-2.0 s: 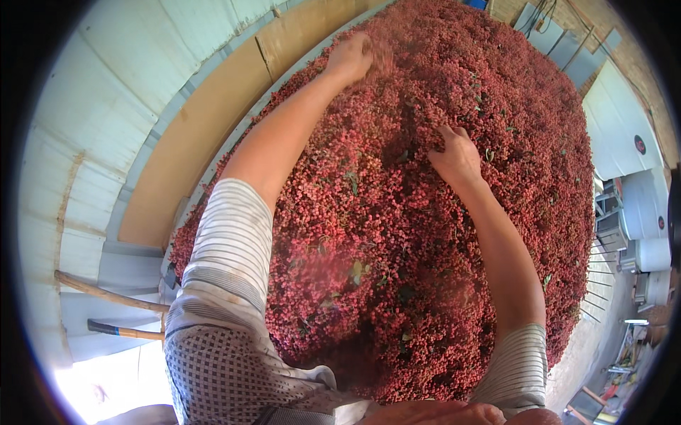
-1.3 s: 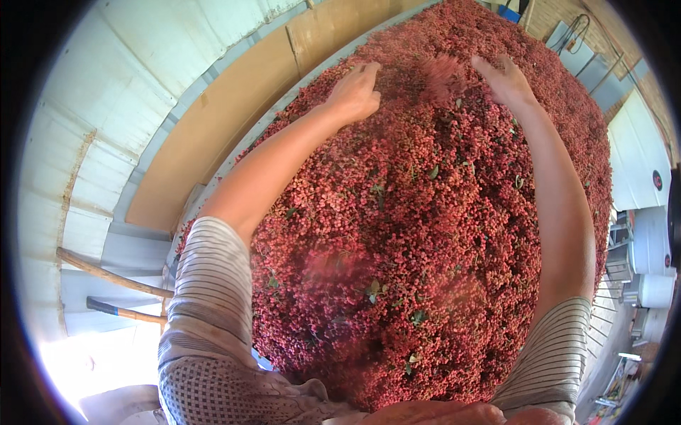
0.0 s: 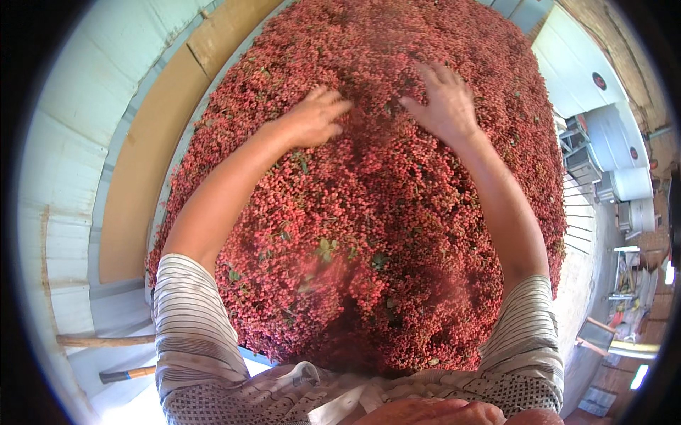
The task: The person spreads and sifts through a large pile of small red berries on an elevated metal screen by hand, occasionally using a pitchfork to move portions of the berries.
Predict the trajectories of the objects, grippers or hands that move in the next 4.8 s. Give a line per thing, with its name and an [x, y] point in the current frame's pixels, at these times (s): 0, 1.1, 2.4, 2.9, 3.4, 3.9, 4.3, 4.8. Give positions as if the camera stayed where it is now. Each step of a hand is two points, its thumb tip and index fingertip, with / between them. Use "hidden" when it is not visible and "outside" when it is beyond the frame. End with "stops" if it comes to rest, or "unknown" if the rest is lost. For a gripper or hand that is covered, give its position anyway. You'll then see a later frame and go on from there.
clump of red berries: hidden hidden hidden [412, 84] [467, 121] [535, 272] [532, 302] hidden
left hand: [336, 129]/[349, 102] [369, 186]/[379, 152] [388, 194]/[388, 162] [389, 98]/[401, 52] [444, 107]/[462, 92] [528, 269]/[542, 251] [522, 309]/[540, 286] [503, 306]/[523, 278]
right hand: [412, 98]/[422, 62] [589, 221]/[591, 207] [494, 193]/[510, 157] [421, 101]/[434, 69] [476, 128]/[479, 101] [550, 274]/[556, 256] [550, 308]/[556, 292] [525, 316]/[529, 305]

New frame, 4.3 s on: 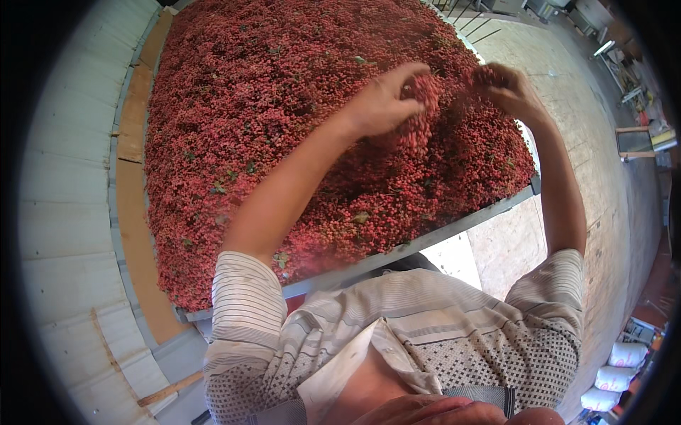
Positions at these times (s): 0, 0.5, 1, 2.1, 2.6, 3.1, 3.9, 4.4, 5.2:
left hand: [419, 108]/[425, 77] [422, 125]/[417, 88] [438, 136]/[439, 107] [350, 185]/[367, 174] [317, 180]/[315, 159] [279, 163]/[258, 139] [310, 207]/[310, 192] [272, 205]/[271, 191] [254, 217]/[233, 199]
right hand: [480, 91]/[472, 73] [486, 126]/[479, 113] [459, 122]/[454, 98] [419, 96]/[411, 79] [343, 78]/[341, 63] [348, 140]/[334, 116] [284, 115]/[269, 100] [401, 63]/[391, 49] [383, 111]/[373, 85]

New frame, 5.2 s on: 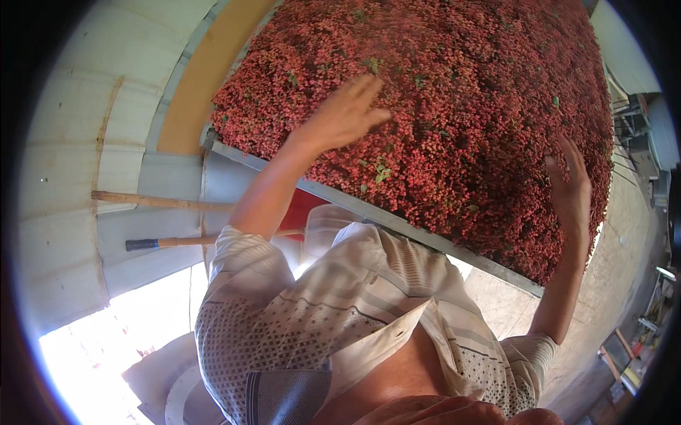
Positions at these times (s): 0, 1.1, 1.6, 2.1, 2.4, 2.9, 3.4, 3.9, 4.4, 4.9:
left hand: [386, 115]/[378, 84] [386, 176]/[393, 142] [369, 131]/[368, 102] [311, 68]/[315, 55] [285, 36]/[284, 28] [295, 42]/[293, 27] [285, 62]/[278, 46] [267, 61]/[260, 65] [294, 43]/[286, 53] [283, 39]/[273, 28]
right hand: [551, 157]/[561, 135] [402, 170]/[400, 140] [396, 110]/[397, 78] [366, 83]/[363, 57] [372, 82]/[371, 58] [373, 84]/[371, 60] [374, 84]/[373, 61] [377, 82]/[376, 58] [382, 87]/[382, 63] [378, 99]/[382, 71]

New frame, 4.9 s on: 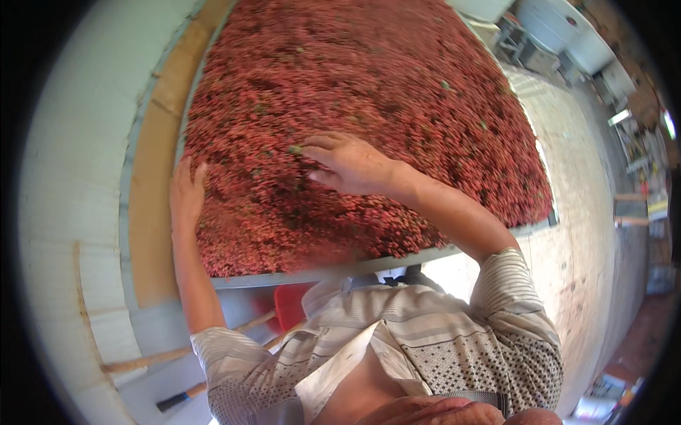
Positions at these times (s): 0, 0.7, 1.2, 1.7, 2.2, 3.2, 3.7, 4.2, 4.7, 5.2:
pitchfork with wooden handle: hidden hidden [488, 93] [488, 93] [488, 93] [486, 44] [468, 16] [441, 6] outside [472, 4]
left hand: [203, 167]/[187, 160] [463, 160]/[439, 129] [496, 101]/[472, 75] [479, 82]/[456, 63] [484, 90]/[465, 75] [495, 101]/[483, 86] [477, 45]/[463, 33] outside outside [358, 19]/[347, 21]
right hand: [312, 178]/[301, 153] [585, 252]/[584, 246] [590, 271]/[586, 267] [595, 215]/[592, 214] [542, 129]/[538, 124] [471, 67]/[469, 65] [454, 39]/[453, 38] [430, 37]/[429, 36] [429, 37]/[427, 34] [460, 36]/[458, 37]

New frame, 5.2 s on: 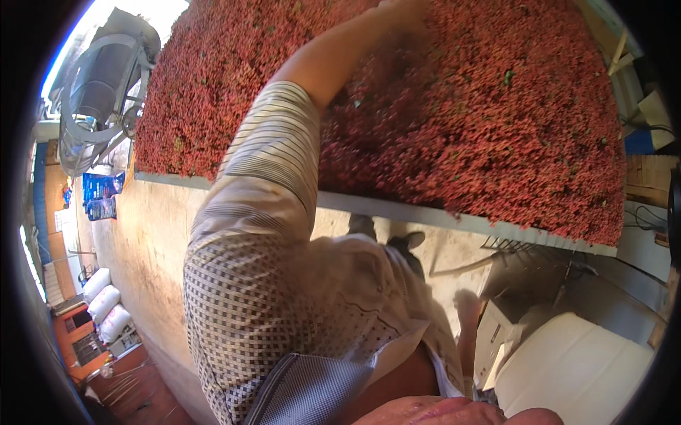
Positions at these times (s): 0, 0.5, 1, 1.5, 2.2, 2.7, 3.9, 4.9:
left hand: [421, 33]/[417, 22] [344, 131]/[387, 100] [325, 171]/[345, 133] [329, 166]/[353, 139] [271, 125]/[268, 116] [231, 151]/[225, 146] [227, 156]/[221, 152] [303, 111]/[311, 98]
right hand: [458, 294]/[460, 291] [430, 200]/[433, 192] [359, 159]/[357, 129] [378, 144]/[374, 118] [358, 54]/[356, 39] [239, 127]/[235, 112] [381, 43]/[380, 25] [335, 141]/[319, 118]

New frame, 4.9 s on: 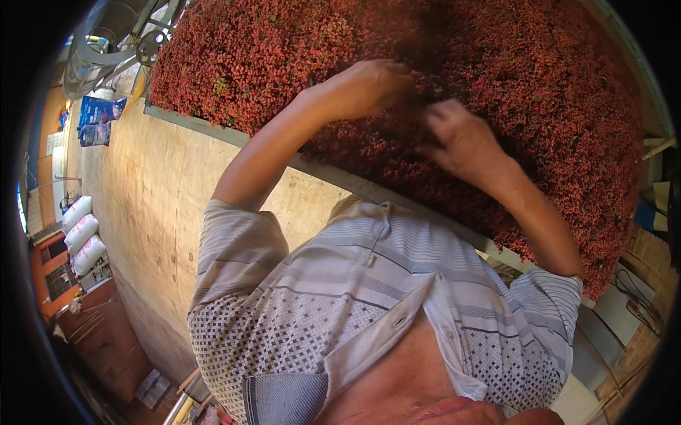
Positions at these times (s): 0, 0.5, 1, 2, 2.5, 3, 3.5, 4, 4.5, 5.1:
handful of red berries: hidden hidden hidden hidden hidden hidden outside outside [467, 47] hidden
left hand: [398, 100]/[412, 91] [393, 151]/[410, 128] [403, 184]/[416, 167] [384, 121]/[398, 101] [375, 128]/[382, 111] [383, 130]/[383, 116] [386, 133]/[384, 121] [384, 126]/[384, 114] [390, 79]/[402, 44] [429, 72]/[445, 65]
right hand: [428, 148]/[420, 119] [432, 180]/[422, 150] [437, 195]/[438, 182] [429, 125]/[424, 93] [424, 133]/[423, 111] outside outside outside [473, 48]/[479, 31] [513, 134]/[512, 105]

